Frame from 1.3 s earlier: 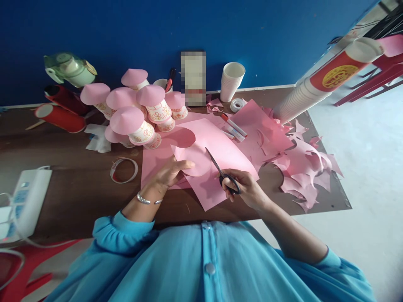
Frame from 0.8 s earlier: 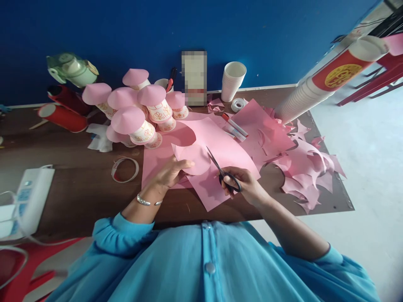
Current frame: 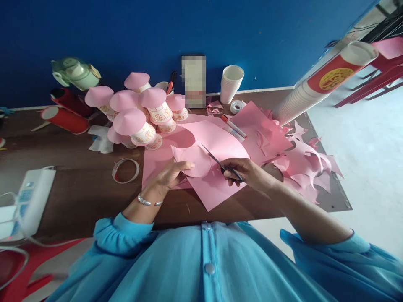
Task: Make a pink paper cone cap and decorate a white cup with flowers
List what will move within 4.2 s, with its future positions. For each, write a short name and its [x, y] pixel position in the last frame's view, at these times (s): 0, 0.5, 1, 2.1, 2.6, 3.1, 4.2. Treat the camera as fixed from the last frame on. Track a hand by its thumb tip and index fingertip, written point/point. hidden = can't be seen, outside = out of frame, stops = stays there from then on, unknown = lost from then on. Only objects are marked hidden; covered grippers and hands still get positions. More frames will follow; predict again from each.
black-handled scissors: [222, 166] [223, 166] [223, 166] [243, 169] [222, 173] [218, 166] [216, 169]
pink paper circle: [196, 161] [196, 162] [196, 162] hidden [191, 152] [190, 145] [187, 160]
pink paper sheet: [217, 163] [217, 164] [217, 164] hidden [212, 163] [208, 160] [209, 167]
right hand: [221, 173]/[219, 172] [222, 173]/[218, 171] [223, 173]/[219, 172] [242, 177]/[235, 174] [223, 179]/[219, 180] [219, 169]/[214, 173] [214, 172]/[219, 180]

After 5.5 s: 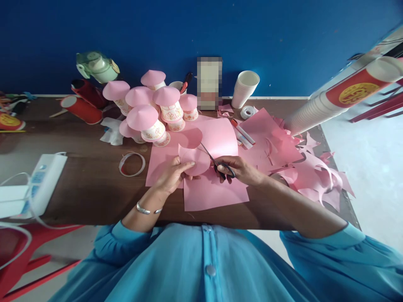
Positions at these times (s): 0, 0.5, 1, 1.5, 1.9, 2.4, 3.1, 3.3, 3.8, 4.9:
pink paper sheet: [214, 169] [215, 170] [215, 170] [217, 171] [213, 171] [210, 174] [208, 176] [208, 176] [206, 181] [206, 181]
left hand: [198, 163]/[188, 167] [198, 164]/[183, 165] [198, 164]/[183, 164] [196, 164]/[188, 166] [195, 162]/[191, 162] [194, 162]/[189, 163] [191, 164]/[188, 161] [191, 162]/[189, 160] [189, 158]/[188, 156] [194, 160]/[194, 154]
right hand: [217, 166]/[216, 173] [218, 168]/[218, 175] [220, 169]/[220, 175] [221, 170]/[222, 176] [221, 170]/[219, 176] [221, 171]/[219, 177] [222, 171]/[219, 177] [222, 171]/[219, 177] [222, 171]/[217, 174] [204, 170]/[208, 161]

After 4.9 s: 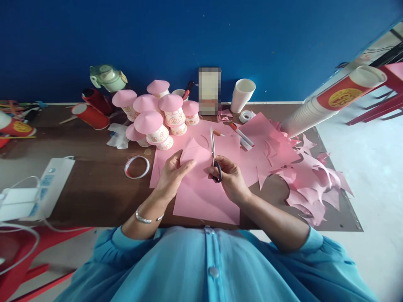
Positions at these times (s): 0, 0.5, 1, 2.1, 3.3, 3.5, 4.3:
black-handled scissors: [215, 159] [215, 166] [214, 166] [214, 166] [212, 170] [213, 171] [214, 174]
pink paper circle: [196, 157] [187, 155] [194, 160] [196, 160] [190, 163] stops
left hand: [197, 160]/[196, 155] [189, 151]/[188, 149] [199, 155]/[194, 160] [199, 155]/[194, 161] [195, 158]/[184, 165] [194, 160]/[183, 166] [193, 161]/[180, 166]
right hand: [206, 169]/[210, 162] [210, 174]/[209, 166] [212, 173]/[207, 165] [212, 172]/[209, 168] [209, 178]/[207, 174] [209, 179]/[207, 175] [212, 182]/[209, 178]

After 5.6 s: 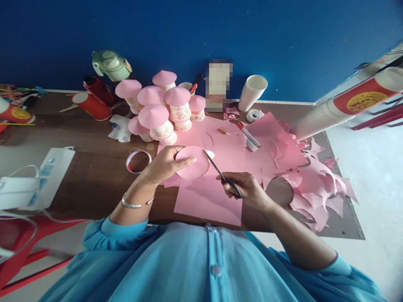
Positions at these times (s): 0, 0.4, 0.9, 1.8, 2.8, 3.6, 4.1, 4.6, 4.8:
left hand: [198, 160]/[185, 164] [198, 155]/[177, 161] [200, 157]/[175, 159] [198, 154]/[177, 160] [203, 161]/[186, 165] [204, 162]/[182, 165] [204, 162]/[189, 167] stops

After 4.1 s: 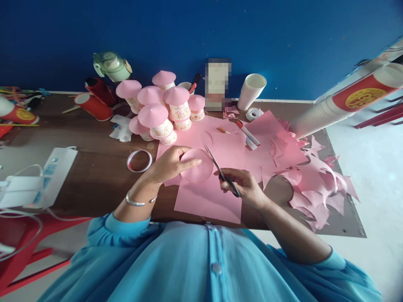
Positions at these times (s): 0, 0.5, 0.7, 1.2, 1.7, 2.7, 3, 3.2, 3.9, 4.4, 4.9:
black-handled scissors: [221, 173] [220, 172] [220, 171] [221, 172] [221, 173] [222, 142] [228, 141] [226, 142] [216, 149] [219, 147] [223, 143]
pink paper circle: [196, 165] [196, 165] [196, 165] [196, 165] [195, 165] [203, 152] [207, 152] [205, 154] [201, 165] [204, 153] [211, 163]
left hand: [203, 160]/[188, 166] [204, 161]/[186, 165] [204, 161]/[186, 165] [203, 161]/[183, 164] [203, 161]/[180, 161] [206, 147]/[196, 154] [203, 149]/[197, 155] [204, 151]/[198, 154] [208, 158]/[203, 160] [201, 144]/[194, 146] [212, 165]/[212, 158]
right hand: [218, 184]/[213, 176] [217, 183]/[213, 175] [218, 182]/[213, 176] [219, 183]/[214, 178] [219, 182]/[215, 179] [212, 151]/[217, 143] [218, 148]/[221, 141] [216, 150]/[220, 142] [209, 162]/[211, 150] [213, 157]/[214, 144] [214, 154]/[218, 143]

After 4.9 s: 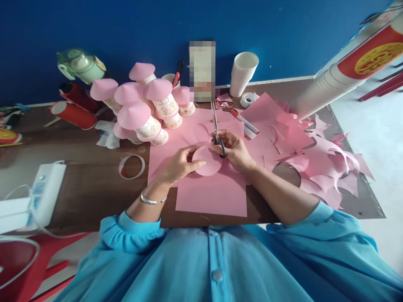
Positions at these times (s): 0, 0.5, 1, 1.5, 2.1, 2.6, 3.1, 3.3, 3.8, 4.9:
black-handled scissors: [217, 136] [213, 144] [205, 155] [207, 155] [207, 154] [206, 154] [206, 154] [206, 154] [206, 154] [204, 157]
pink paper circle: [207, 160] [181, 143] [179, 143] [180, 141] [181, 142] [180, 143] [180, 143] [180, 143] [179, 144] [174, 143]
left hand: [208, 162]/[208, 154] [181, 141]/[179, 135] [180, 141]/[177, 134] [181, 142]/[178, 136] [181, 142]/[179, 137] [181, 142]/[180, 138] [182, 143]/[180, 139] [181, 143]/[179, 140] [179, 141]/[176, 140] [175, 140]/[173, 139]
right hand: [209, 150]/[212, 137] [208, 149]/[208, 146] [203, 165]/[199, 157] [205, 165]/[201, 156] [204, 164]/[201, 156] [203, 164]/[201, 156] [202, 164]/[201, 157] [202, 163]/[201, 157] stops

